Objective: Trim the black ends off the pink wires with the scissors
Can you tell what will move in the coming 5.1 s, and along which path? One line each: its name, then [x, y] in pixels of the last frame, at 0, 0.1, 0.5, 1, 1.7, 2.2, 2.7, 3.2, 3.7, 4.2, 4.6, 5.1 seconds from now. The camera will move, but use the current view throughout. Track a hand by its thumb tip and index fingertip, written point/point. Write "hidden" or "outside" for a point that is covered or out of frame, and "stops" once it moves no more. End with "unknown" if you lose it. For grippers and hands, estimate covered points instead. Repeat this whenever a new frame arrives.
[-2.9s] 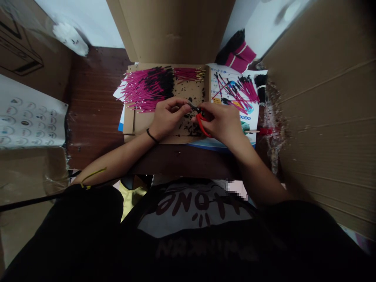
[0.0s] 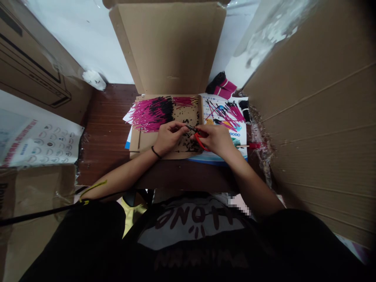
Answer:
red-handled scissors: [197, 137] [197, 137] [197, 138] [198, 132] [196, 132] [194, 134] [193, 136] [197, 132] [199, 134] [232, 119] [233, 133] [226, 132]
left hand: [189, 127]/[187, 127] [188, 127]/[187, 127] [188, 128]/[187, 128] [187, 122]/[186, 123] [186, 125]/[181, 125] [187, 125]/[186, 124] [187, 127]/[186, 127] [189, 128]/[188, 127] [189, 127]/[187, 124] [185, 126]/[188, 125] [211, 111]/[216, 115] [212, 108]/[211, 111]
right hand: [192, 135]/[195, 133] [191, 136]/[194, 133] [191, 135]/[194, 132] [192, 130]/[195, 131] [189, 130]/[192, 126] [190, 131]/[192, 127] [190, 134]/[191, 129] [193, 130]/[192, 125] [200, 130]/[196, 123] [231, 114]/[232, 110] [229, 121]/[224, 132] [220, 124]/[221, 133]

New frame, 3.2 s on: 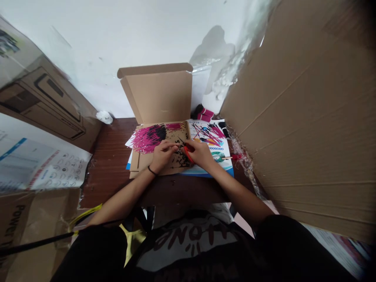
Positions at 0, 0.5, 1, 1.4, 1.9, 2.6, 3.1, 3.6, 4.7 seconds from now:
red-handled scissors: [186, 150] [188, 150] [214, 137] [214, 147] [210, 147] [220, 141] [227, 135] [227, 147] [206, 141]
loose bunch of pink and black wires: [208, 133] [208, 133] [208, 133] [208, 130] [212, 131] [209, 130] [210, 130] [216, 132] [214, 133]
left hand: [178, 147]/[179, 146] [178, 146]/[177, 143] [176, 145]/[178, 145] [196, 132]/[201, 135] [198, 130]/[197, 132] [199, 127]/[199, 129] [203, 125]/[203, 127] [213, 130]/[213, 140] [141, 134]/[144, 143]
right hand: [183, 148]/[182, 145] [188, 147]/[184, 142] [212, 133]/[213, 130] [208, 138]/[208, 147] [204, 142]/[207, 148] unknown

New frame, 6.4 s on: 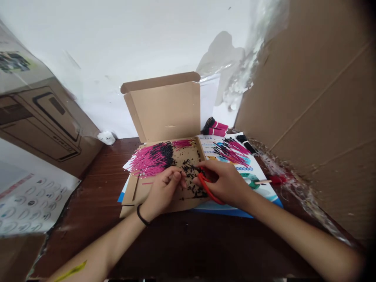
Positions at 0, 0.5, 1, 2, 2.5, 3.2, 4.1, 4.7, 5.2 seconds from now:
red-handled scissors: [204, 181] [202, 187] [202, 187] [206, 179] [192, 193] [217, 162] [198, 184] [198, 188] [200, 184]
small bunch of pink wires: [183, 177] [184, 177] [184, 179] [182, 181] [178, 179] [165, 178] [181, 179] [182, 182] [184, 180]
left hand: [182, 172]/[185, 177] [183, 173]/[187, 179] [184, 173]/[188, 182] [182, 171]/[179, 174] [188, 181]/[182, 177] [164, 181]/[165, 184] [182, 173]/[182, 176] [185, 177]/[183, 178] [184, 175]/[185, 177]
right hand: [193, 179]/[194, 171] [191, 184]/[195, 179] [194, 184]/[194, 181] [195, 176]/[195, 167] [191, 189]/[185, 179] [221, 162]/[217, 156] [189, 182]/[195, 175] [189, 186]/[194, 180] [189, 183]/[198, 179]

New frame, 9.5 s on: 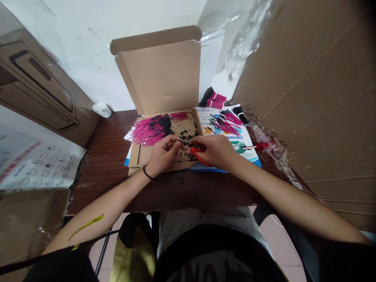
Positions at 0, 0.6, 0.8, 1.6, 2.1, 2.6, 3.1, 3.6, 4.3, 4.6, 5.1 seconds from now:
small bunch of pink wires: [182, 144] [182, 145] [182, 144] [183, 146] [181, 145] [181, 145] [182, 147] [181, 145] [173, 138] [178, 142] [153, 129]
left hand: [183, 141]/[180, 145] [181, 140]/[182, 145] [181, 140]/[182, 145] [183, 141]/[184, 146] [182, 141]/[183, 148] [180, 140]/[184, 147] [182, 141]/[185, 149] [182, 142]/[185, 150] [176, 136]/[177, 137] [179, 137]/[178, 139] [155, 125]/[157, 128]
right hand: [186, 150]/[192, 146] [187, 148]/[194, 146] [188, 147]/[193, 144] [190, 150]/[195, 147] [188, 151]/[193, 145] [189, 149]/[194, 145] [191, 149]/[196, 148] [190, 151]/[194, 147] [186, 146]/[187, 137] [186, 149]/[184, 141] [189, 147]/[188, 139]

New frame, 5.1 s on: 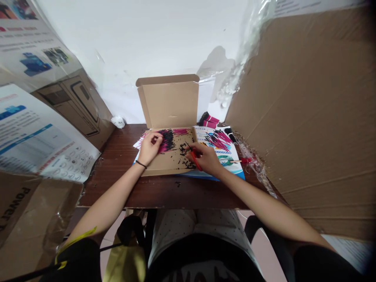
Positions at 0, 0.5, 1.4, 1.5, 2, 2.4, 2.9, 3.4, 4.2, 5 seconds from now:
red-handled scissors: [193, 155] [190, 158] [191, 161] [191, 161] [190, 158] [201, 149] [204, 146] [201, 150] stops
small bunch of pink wires: [159, 140] [180, 149] [179, 152] [179, 153] [180, 151] [169, 145] [172, 150] [171, 149] [176, 148] [174, 148]
left hand: [161, 137]/[163, 139] [182, 151]/[184, 151] [182, 153]/[180, 154] [182, 153]/[180, 154] [182, 150]/[180, 150] [168, 139]/[170, 146] [172, 150]/[173, 152] [171, 149]/[172, 152] [175, 148]/[178, 149] [175, 145]/[177, 145]
right hand: [187, 156]/[186, 150] [184, 159]/[183, 150] [184, 161]/[186, 155] [184, 161]/[187, 155] [183, 158]/[183, 151] [199, 147]/[194, 141] [205, 144]/[205, 141] [201, 147]/[201, 144] [201, 148]/[199, 145] [196, 146]/[195, 143]

